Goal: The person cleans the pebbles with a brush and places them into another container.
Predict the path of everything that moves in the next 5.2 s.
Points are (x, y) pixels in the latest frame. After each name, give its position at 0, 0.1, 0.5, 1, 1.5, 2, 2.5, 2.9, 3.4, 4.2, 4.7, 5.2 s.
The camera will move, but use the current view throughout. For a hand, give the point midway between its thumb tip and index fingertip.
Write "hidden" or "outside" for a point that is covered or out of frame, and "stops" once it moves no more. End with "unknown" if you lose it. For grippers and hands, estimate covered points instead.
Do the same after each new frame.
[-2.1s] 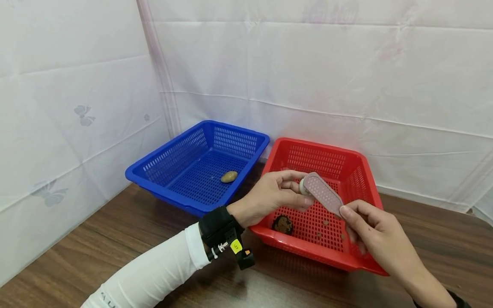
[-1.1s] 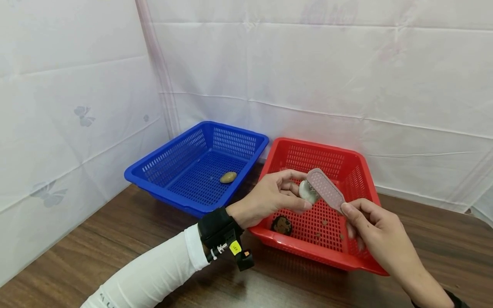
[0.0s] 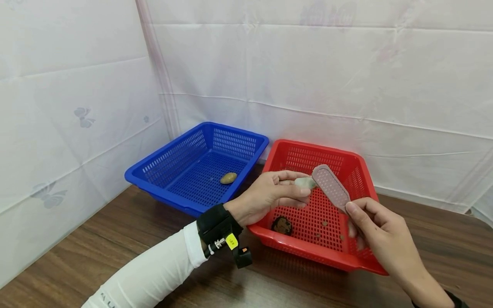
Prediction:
pink brush: (341, 199) (341, 201) (339, 201) (337, 202) (340, 200) (343, 199) (342, 198) (336, 203) (340, 200) (336, 204) (343, 197) (334, 206)
left hand: (303, 185) (304, 184) (304, 184) (302, 183) (301, 184) (299, 183) (300, 181) (300, 180) (299, 181) (299, 175) (301, 179) (302, 179)

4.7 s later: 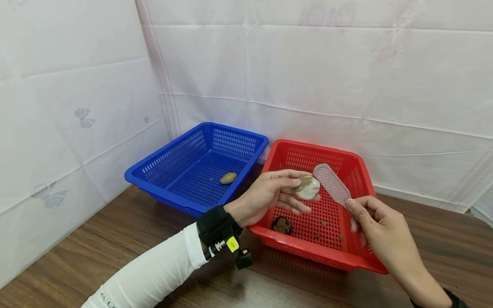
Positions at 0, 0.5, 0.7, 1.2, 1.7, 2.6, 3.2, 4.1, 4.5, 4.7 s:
pink brush: (342, 197) (333, 206) (335, 203) (338, 202) (339, 200) (346, 195) (337, 201) (343, 197) stops
right hand: (343, 208) (333, 217) (336, 215) (339, 212) (340, 211) (346, 207) (337, 213) (343, 208) stops

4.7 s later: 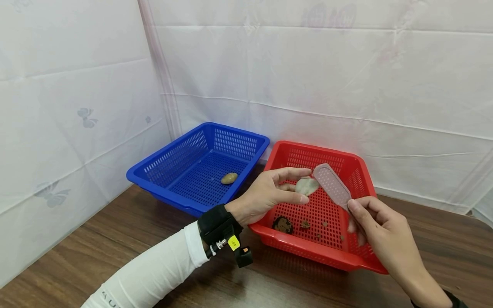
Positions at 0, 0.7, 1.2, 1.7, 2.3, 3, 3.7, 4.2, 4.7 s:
pink brush: (343, 198) (342, 199) (340, 202) (339, 203) (336, 206) (337, 204) (338, 203) (339, 206) (347, 200)
white pebble: (307, 186) (307, 185) (307, 184) (309, 190) (305, 191) (308, 197) (311, 197) (313, 201) (308, 191)
left hand: (302, 185) (300, 181) (300, 184) (303, 180) (302, 181) (304, 187) (305, 196) (309, 200) (306, 191)

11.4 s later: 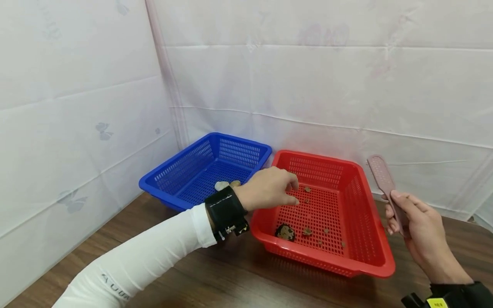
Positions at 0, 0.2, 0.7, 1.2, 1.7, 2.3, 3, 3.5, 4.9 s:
pink brush: (388, 190) (381, 191) (364, 196) (357, 198) (356, 197) (356, 197) (355, 198) (354, 197) (343, 203)
muddy black pebble: (285, 233) (285, 233) (285, 233) (292, 233) (292, 233) (293, 234) (304, 212) (306, 210) (303, 195)
left hand: (292, 198) (296, 210) (288, 226) (287, 239) (283, 239) (286, 239) (305, 216) (306, 213) (301, 185)
right hand: (384, 200) (379, 201) (364, 206) (357, 209) (356, 208) (355, 208) (354, 209) (354, 208) (346, 215)

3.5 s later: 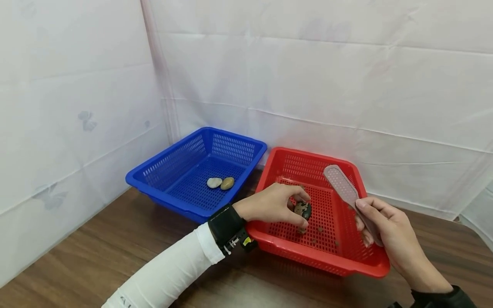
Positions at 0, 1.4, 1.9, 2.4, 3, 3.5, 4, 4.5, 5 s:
pink brush: (352, 198) (341, 204) (338, 210) (337, 208) (338, 205) (335, 210) (337, 206) stops
muddy black pebble: (303, 210) (301, 195) (301, 189) (303, 193) (303, 191) (300, 189) (303, 190) stops
left hand: (303, 213) (299, 185) stops
right hand: (352, 210) (344, 216) (341, 221) (338, 217) (340, 215) (338, 221) (338, 216) stops

